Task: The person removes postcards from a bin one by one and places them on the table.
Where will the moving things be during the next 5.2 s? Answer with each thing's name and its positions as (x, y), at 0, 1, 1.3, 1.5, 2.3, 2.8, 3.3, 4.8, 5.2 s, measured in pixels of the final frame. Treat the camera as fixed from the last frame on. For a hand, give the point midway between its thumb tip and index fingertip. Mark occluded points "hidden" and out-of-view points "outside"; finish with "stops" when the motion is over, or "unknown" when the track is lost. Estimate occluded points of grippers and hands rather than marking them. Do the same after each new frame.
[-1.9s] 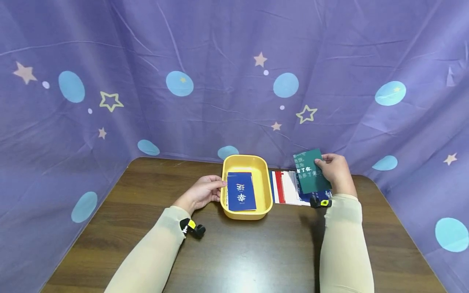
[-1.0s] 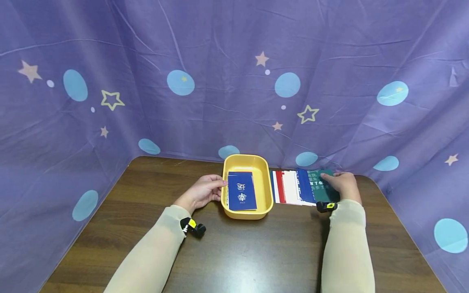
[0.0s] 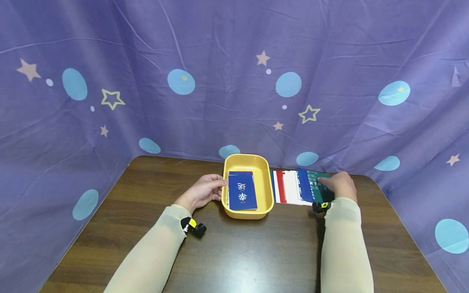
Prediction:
blue postcard with two large white characters: (243, 192) (243, 192) (243, 192) (243, 192) (243, 193) (249, 183) (254, 172) (326, 177) (327, 183)
right hand: (322, 182) (274, 158) (251, 160) (241, 165) (238, 184) (245, 170) (255, 163) (329, 166) (331, 174)

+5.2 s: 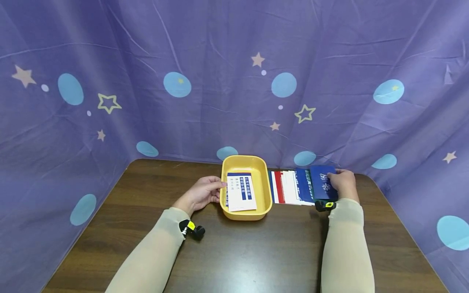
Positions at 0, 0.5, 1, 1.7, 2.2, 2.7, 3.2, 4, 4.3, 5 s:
white postcard with blue text bars: (242, 193) (242, 193) (242, 193) (242, 193) (242, 193) (242, 193) (242, 195) (247, 178) (257, 172) (301, 164)
right hand: (328, 173) (322, 178) (319, 183) (308, 164) (263, 160) (239, 175) (235, 187) (243, 171) (253, 163) (299, 154)

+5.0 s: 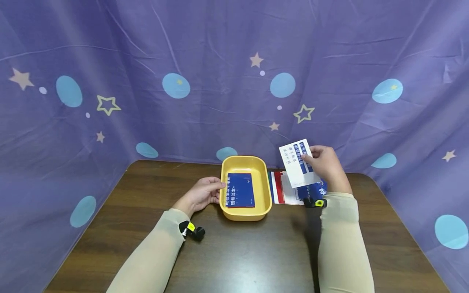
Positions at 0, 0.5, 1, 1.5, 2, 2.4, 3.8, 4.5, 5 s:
white postcard with blue text bars: (300, 164) (317, 169) (326, 181) (324, 185) stops
right hand: (298, 154) (318, 159) (329, 174) (321, 179) (321, 184) (321, 183) (251, 164) (232, 180) (239, 175)

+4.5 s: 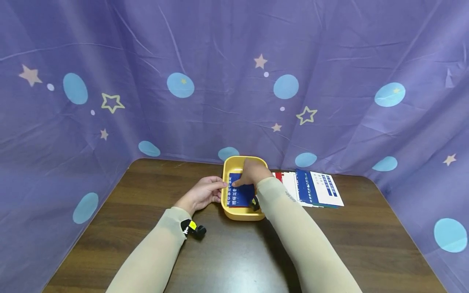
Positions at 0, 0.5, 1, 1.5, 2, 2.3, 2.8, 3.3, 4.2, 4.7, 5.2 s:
blue postcard with two lines of text: (241, 190) (243, 186) (256, 170) (292, 159) (327, 169) (334, 180) (332, 186) (329, 187) stops
right hand: (234, 180) (240, 176) (256, 166) (288, 156) (328, 158) (336, 171) (332, 178) (328, 182) (310, 166) (273, 162) (240, 175)

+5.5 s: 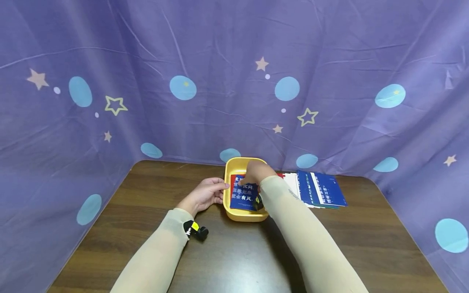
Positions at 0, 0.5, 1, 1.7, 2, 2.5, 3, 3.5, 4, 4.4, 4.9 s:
blue postcard with four lines of text: (244, 194) (245, 194) (251, 181) (279, 170) (300, 167) (328, 177) (333, 186) stops
right hand: (238, 184) (238, 186) (246, 175) (274, 163) (295, 156) (329, 163) (334, 176) (330, 183) (330, 175) (312, 160) (280, 158)

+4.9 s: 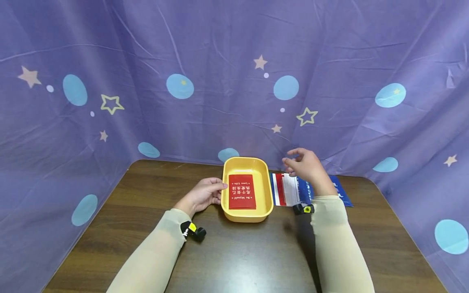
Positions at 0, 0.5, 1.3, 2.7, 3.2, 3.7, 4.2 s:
red Be Myself postcard: (242, 191) (242, 191) (242, 192) (264, 171) (295, 165) (333, 172) (338, 184)
right hand: (279, 158) (244, 165) (236, 185) (260, 160) (291, 156) (335, 158) (341, 173)

